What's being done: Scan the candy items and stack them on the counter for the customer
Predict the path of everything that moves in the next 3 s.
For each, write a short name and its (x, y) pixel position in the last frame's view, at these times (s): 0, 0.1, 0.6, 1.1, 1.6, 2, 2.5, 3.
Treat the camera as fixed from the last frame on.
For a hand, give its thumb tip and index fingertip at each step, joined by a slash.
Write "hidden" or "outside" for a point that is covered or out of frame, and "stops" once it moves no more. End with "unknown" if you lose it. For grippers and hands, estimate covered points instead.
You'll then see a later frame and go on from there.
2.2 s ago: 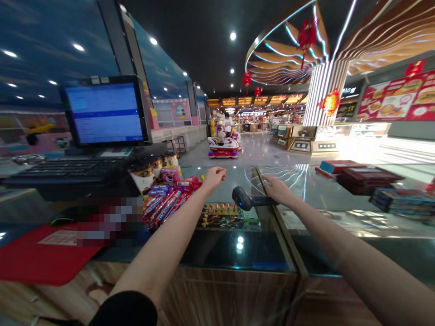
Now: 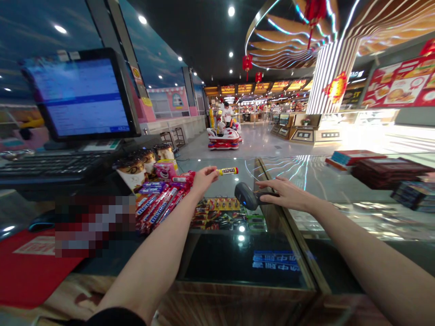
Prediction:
black handheld barcode scanner: (253, 197) (253, 197) (253, 197) (252, 196) (255, 182) (254, 184) (253, 186) (251, 198)
right hand: (260, 197)/(254, 185) (262, 189)/(254, 183) (262, 201)/(255, 187) (263, 206)/(254, 192) (263, 193)/(256, 179) (262, 196)/(255, 183) (262, 198)/(255, 185) (261, 209)/(252, 192)

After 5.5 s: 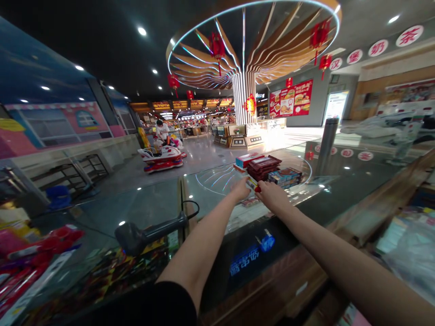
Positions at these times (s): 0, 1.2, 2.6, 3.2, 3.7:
yellow M&M's candy tube: (252, 184) (252, 180) (244, 183) (243, 176) (243, 177)
left hand: (249, 191)/(249, 178) (249, 190)/(248, 179) (240, 184)/(237, 180) (241, 179)/(236, 176) (239, 180)/(236, 175)
right hand: (258, 192)/(260, 188) (257, 194)/(254, 189) (252, 194)/(250, 185) (252, 193)/(250, 189) (253, 193)/(251, 190)

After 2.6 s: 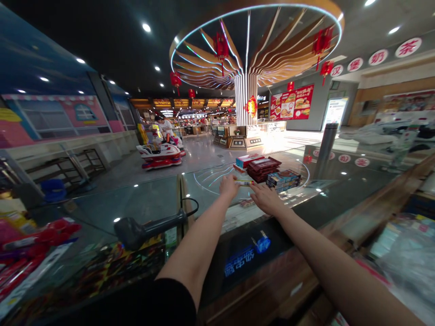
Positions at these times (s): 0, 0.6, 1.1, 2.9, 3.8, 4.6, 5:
left hand: (239, 184)/(236, 180) (240, 179)/(236, 176) (238, 180)/(236, 175) (266, 186)/(261, 173) (218, 190)/(219, 179) (149, 199)/(155, 187) (118, 215)/(125, 203)
right hand: (251, 194)/(249, 185) (251, 193)/(249, 189) (252, 193)/(250, 190) (273, 179)/(279, 172) (255, 186)/(249, 180) (199, 198)/(195, 194) (183, 204)/(181, 203)

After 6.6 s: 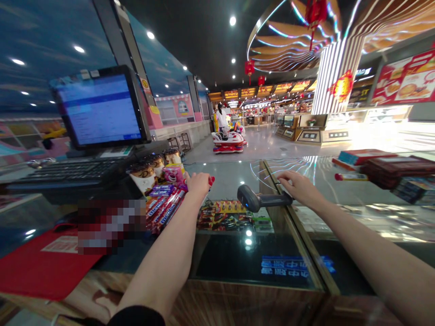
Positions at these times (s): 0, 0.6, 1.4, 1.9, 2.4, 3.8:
orange candy tube: hidden (213, 184) (237, 176) (245, 170) (248, 172) (234, 174)
left hand: (209, 186)/(210, 183) (214, 190)/(216, 187) (230, 167)/(231, 172) (234, 168)/(237, 171) (239, 172)/(237, 168) (226, 180)/(224, 173)
right hand: (281, 180)/(276, 180) (280, 179)/(276, 180) (278, 180)/(273, 180) (262, 178)/(257, 165) (259, 175)/(257, 170) (264, 210)/(256, 194)

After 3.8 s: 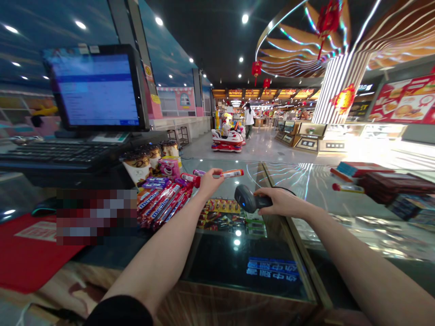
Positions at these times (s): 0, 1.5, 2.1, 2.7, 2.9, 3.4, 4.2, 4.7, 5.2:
orange candy tube: (232, 174) (230, 173) (232, 172) (250, 165) (257, 162) (300, 166) (353, 192) (352, 194) (350, 191)
left hand: (224, 178)/(222, 172) (222, 178)/(221, 172) (224, 176)/(223, 170) (239, 167)/(235, 159) (245, 160)/(244, 156) (277, 172)/(285, 159) (339, 203)/(343, 193) (344, 207)/(341, 196) unknown
right hand: (260, 213)/(252, 197) (259, 210)/(254, 195) (261, 186)/(255, 180) (265, 173)/(258, 165) (273, 167)/(265, 164) (324, 169)/(311, 167) (370, 195)/(355, 191) (366, 202)/(353, 195) (369, 203)/(358, 191)

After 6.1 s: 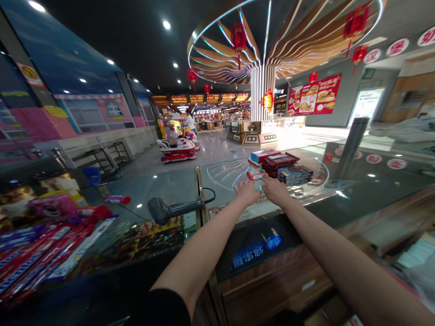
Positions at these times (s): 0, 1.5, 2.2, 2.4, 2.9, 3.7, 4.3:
pink candy tube: (118, 199) (118, 199) (118, 199) (118, 199) (118, 199) (118, 199) (133, 199)
left hand: (260, 192)/(257, 183) (234, 192)/(239, 187) (182, 185)/(189, 183) (163, 187)/(171, 184) (139, 199)/(149, 196) (146, 207)/(135, 204) (149, 208)/(146, 206)
right hand: (263, 186)/(261, 180) (249, 188)/(247, 185) (206, 191)/(205, 190) (198, 192)/(198, 191) (191, 196)/(191, 195) stops

